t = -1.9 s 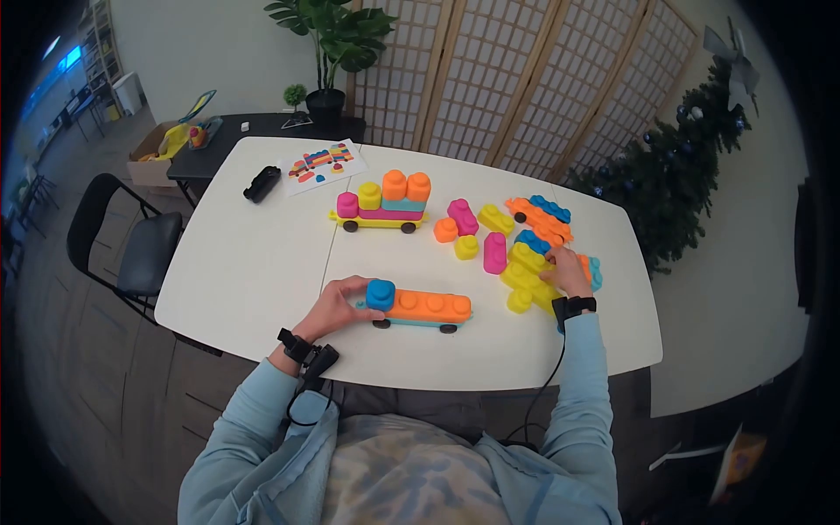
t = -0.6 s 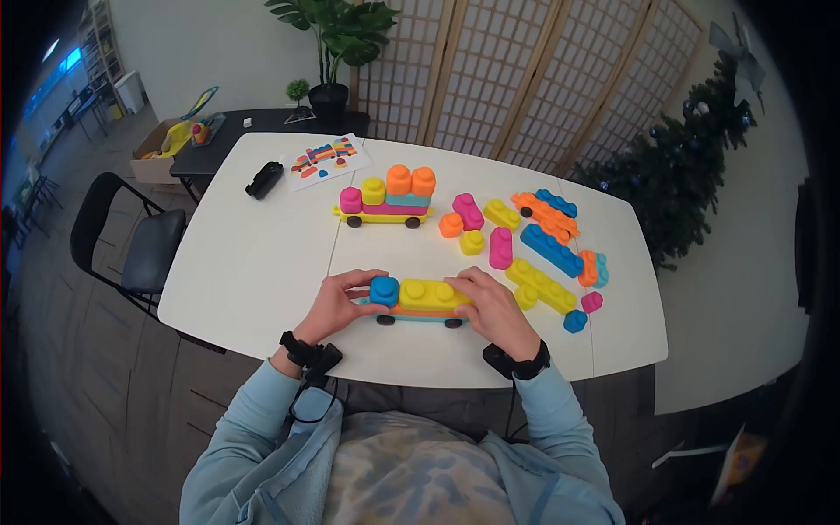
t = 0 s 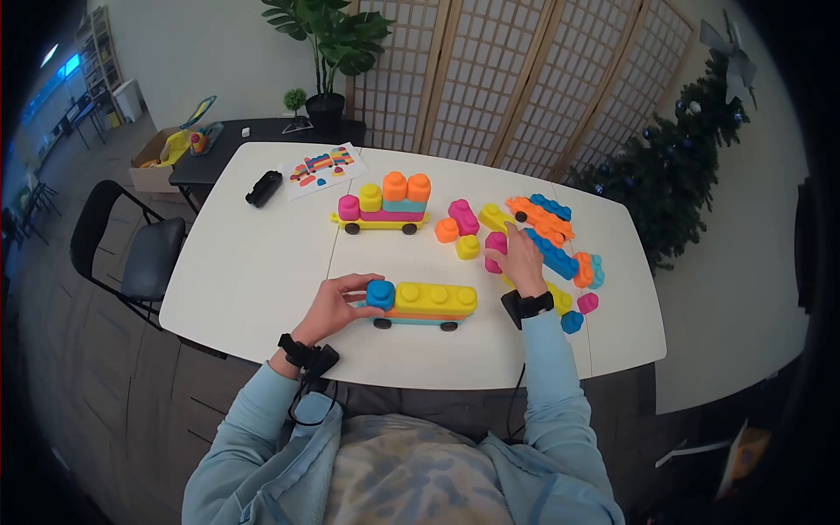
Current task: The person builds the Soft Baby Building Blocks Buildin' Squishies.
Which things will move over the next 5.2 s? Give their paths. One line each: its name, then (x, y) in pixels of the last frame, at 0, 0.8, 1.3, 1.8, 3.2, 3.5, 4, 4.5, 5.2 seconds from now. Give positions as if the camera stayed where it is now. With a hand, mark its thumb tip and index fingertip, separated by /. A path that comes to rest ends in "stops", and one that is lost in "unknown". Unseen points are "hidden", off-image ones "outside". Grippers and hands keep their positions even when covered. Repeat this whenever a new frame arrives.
pink two-stud block: (495, 251) (396, 288) (391, 289) (387, 288) stops
pink two-stud block: (462, 217) (462, 217) (462, 217) (462, 217) (447, 287) (443, 289) (443, 290) (431, 302) (431, 302)
blue four-stud block: (554, 256) (554, 256) (554, 256) (554, 256) (554, 256) (554, 256) (554, 256) (545, 249) (545, 217)
right hand: (484, 250)/(503, 223) (409, 299)/(396, 267) (405, 303)/(391, 271) (462, 206)/(468, 187) (463, 299)/(451, 268) (456, 302)/(441, 272) (455, 303)/(440, 273) (550, 253)/(560, 230) (557, 246)/(567, 222)

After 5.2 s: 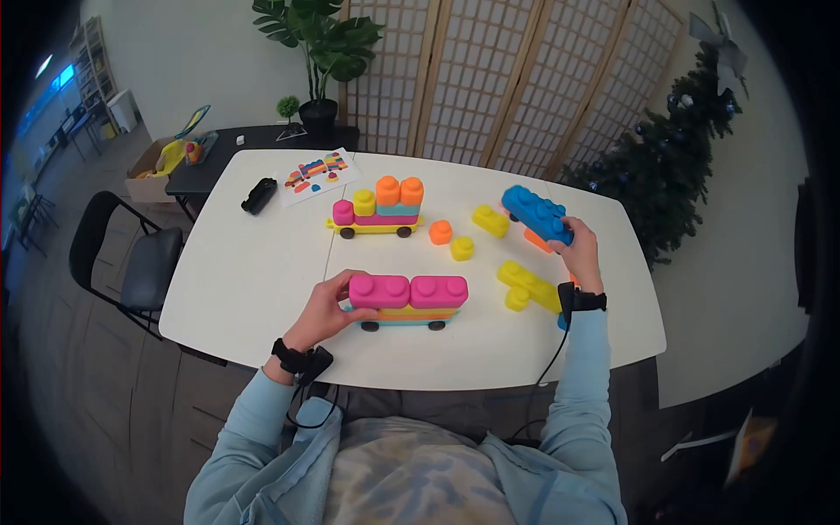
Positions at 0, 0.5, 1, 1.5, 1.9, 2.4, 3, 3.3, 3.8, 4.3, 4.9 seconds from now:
blue four-stud block: (537, 215) (403, 278) (404, 281) (403, 282) (403, 279) (404, 280) (400, 279) (402, 281) (386, 286) (400, 282) (405, 280)
orange single-stud block: (440, 232) (440, 232) (440, 232) (440, 232) (440, 232) (440, 232) (444, 233) (431, 206) (367, 268) (360, 275) (345, 274)
yellow single-stud block: (462, 248) (462, 248) (462, 248) (462, 248) (462, 248) (462, 248) (462, 248) (462, 248) (462, 248) (466, 240) (469, 232)
left hand: (377, 312)/(371, 277) (376, 307)/(363, 256) (378, 308)/(363, 245) (370, 296)/(365, 259) (364, 288)/(364, 261) (362, 288)/(366, 262) (369, 297)/(364, 260) (372, 298)/(366, 262) (371, 298)/(365, 263) (368, 297)/(362, 264) (365, 316)/(356, 278)
right hand: (551, 244)/(560, 219) (438, 293)/(436, 254) (440, 296)/(436, 259) (434, 296)/(430, 259) (434, 287)/(430, 257) (462, 221)/(460, 204) (445, 237)/(439, 213) (425, 219)/(433, 187) (359, 286)/(356, 245) (396, 247)/(383, 210) (474, 233)/(465, 223)

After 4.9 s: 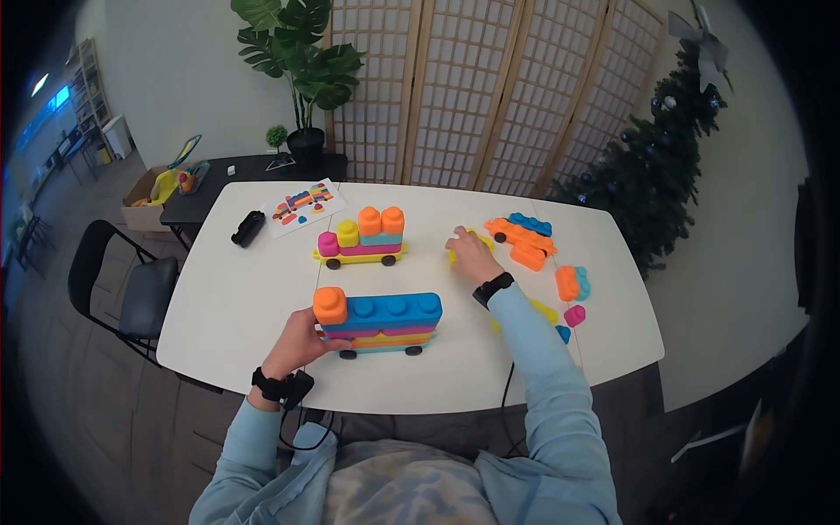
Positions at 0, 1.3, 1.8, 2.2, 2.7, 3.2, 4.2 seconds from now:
teal wheeled base with orange and blue blocks: (382, 346) (442, 321) (425, 301) (437, 272) (439, 256) (437, 253) (438, 242)
yellow three-stud block: (394, 339) (453, 314) (438, 291) (451, 261) (452, 245) (450, 241) (450, 229)
pink two-stud block: (354, 333) (429, 297) (412, 274) (426, 241) (429, 228) (425, 225) (425, 215)
pink two-stud block: (408, 331) (476, 309) (458, 284) (468, 255) (469, 236) (465, 232) (466, 221)
blue four-stud block: (382, 311) (462, 286) (443, 263) (457, 233) (454, 216) (450, 212) (449, 201)
orange single-stud block: (329, 304) (424, 263) (406, 240) (424, 206) (422, 193) (418, 192) (418, 182)
yellow wheeled base with stacked blocks: (361, 244) (361, 244) (363, 244) (337, 248) (351, 242) (355, 240) (360, 237)
yellow single-stud block: (453, 257) (514, 278) stops
yellow two-stud block: (482, 241) (514, 261) stops
left hand: (350, 345)/(341, 308) (395, 281)/(369, 219) (344, 255)/(336, 231) (322, 261)/(314, 236) (341, 256)/(330, 233) (346, 254)/(335, 231) (349, 259)/(327, 215)
right hand: (458, 258)/(449, 248) (474, 319)/(487, 274) (454, 291)/(471, 264) (463, 262)/(480, 236) (464, 242)/(476, 217) (461, 239)/(473, 212) (539, 229)/(540, 206)

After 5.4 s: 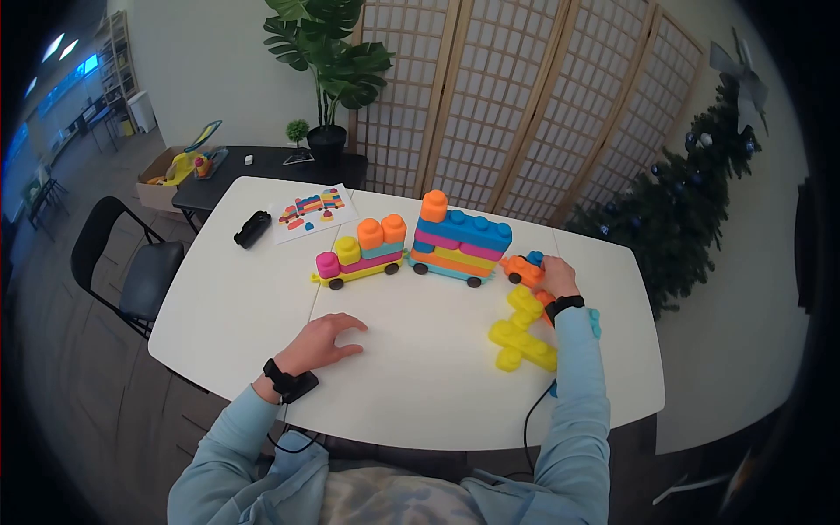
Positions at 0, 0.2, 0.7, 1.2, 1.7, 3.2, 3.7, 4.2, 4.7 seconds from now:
orange wheeled base: (525, 272) (524, 276) (539, 274) (360, 363) (378, 362) (396, 353) (383, 346) (371, 366) (358, 374)
blue three-stud block: (535, 257) (535, 257) (535, 257) (535, 257) (535, 257) (542, 270) (552, 256) (389, 343) (376, 349)
left hand: (359, 346)/(363, 326) (357, 349)/(359, 328) (357, 352)/(358, 327) (360, 363)/(362, 314) (355, 360)/(360, 325) (348, 340)/(346, 332) (356, 361)/(362, 318) (354, 344)/(364, 322) (352, 342)/(362, 324)
right hand: (534, 289)/(543, 268) (535, 290)/(543, 267) (560, 284)/(572, 259) (411, 363)/(410, 333) (441, 341)/(453, 304) (561, 267)/(565, 241) (560, 269)/(567, 253) (420, 351)/(419, 313) (402, 357)/(397, 324)

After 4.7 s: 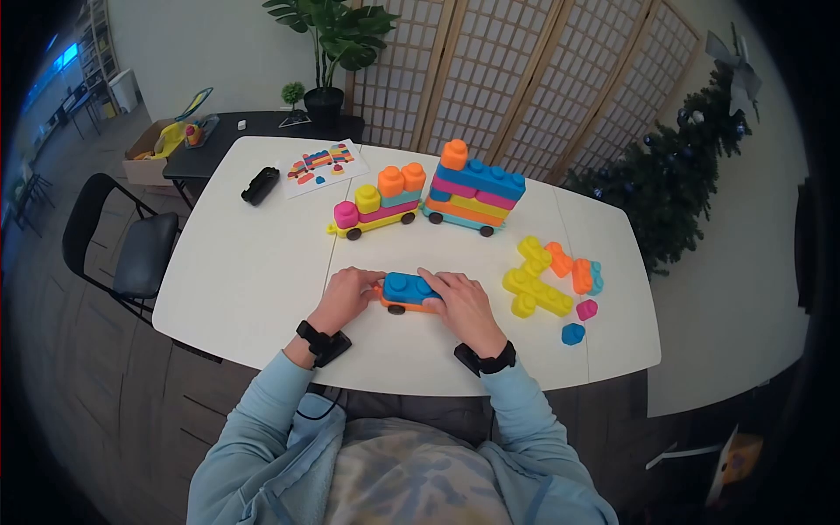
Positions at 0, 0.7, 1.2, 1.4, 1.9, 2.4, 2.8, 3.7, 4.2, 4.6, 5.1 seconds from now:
blue three-stud block: (415, 289) (413, 292) (415, 291) (415, 292) (415, 292) (414, 291) (414, 290) (415, 292) (406, 301) (406, 304) (433, 299)
yellow single-stud block: (532, 268) (532, 268) (532, 268) (525, 269) (500, 271) (466, 296) (467, 295) (482, 316) stops
orange two-stud block: (558, 259) (558, 259) (558, 259) (558, 259) (558, 259) (558, 259) (558, 259) (560, 252) (404, 281) stops
left hand: (376, 291)/(385, 272) (392, 304)/(398, 271) (392, 303)/(395, 271) (391, 304)/(394, 274) (392, 304)/(395, 273) (393, 304)/(395, 273) (391, 303)/(395, 273) (390, 303)/(391, 272) (393, 304)/(395, 266) stops
right hand: (429, 302)/(423, 269) (426, 299)/(424, 265) (537, 256)/(545, 244) (525, 264)/(540, 254) (497, 277)/(503, 254) (460, 306)/(462, 282) (460, 305)/(460, 282) (556, 258)/(565, 241) (418, 294)/(410, 262) (413, 297)/(405, 269) (553, 248)/(569, 229)

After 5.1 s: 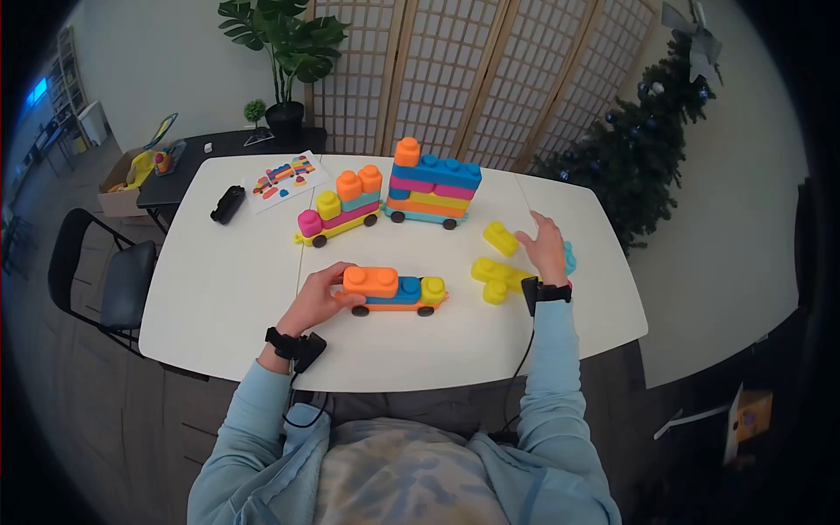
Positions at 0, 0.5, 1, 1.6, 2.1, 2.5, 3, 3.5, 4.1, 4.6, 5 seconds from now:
orange two-stud block: (551, 255) (550, 254) (522, 228) (420, 283) (421, 283) (420, 282) (420, 283) (423, 283) (423, 283) hidden hidden
yellow two-stud block: (501, 238) (501, 238) (501, 238) (501, 238) (501, 238) (501, 238) (501, 238) (501, 238) (479, 217) (365, 275) (364, 277)
left hand: (363, 297)/(360, 267) (364, 298)/(359, 269) (363, 298)/(358, 271) (362, 298)/(358, 271) (362, 301)/(357, 271) (360, 302)/(357, 271) (359, 302)/(356, 273) (358, 302)/(356, 273) (360, 296)/(354, 256) (362, 293)/(354, 249) (366, 293)/(362, 243)
right hand: (516, 231)/(531, 211) (548, 253)/(558, 246) (520, 242)/(530, 220) (430, 295)/(421, 267) (429, 295)/(422, 268) (429, 294)/(421, 268) (428, 293)/(421, 268) (467, 241)/(472, 218) (483, 232)/(486, 206) (387, 283)/(373, 254) (388, 284)/(373, 256)

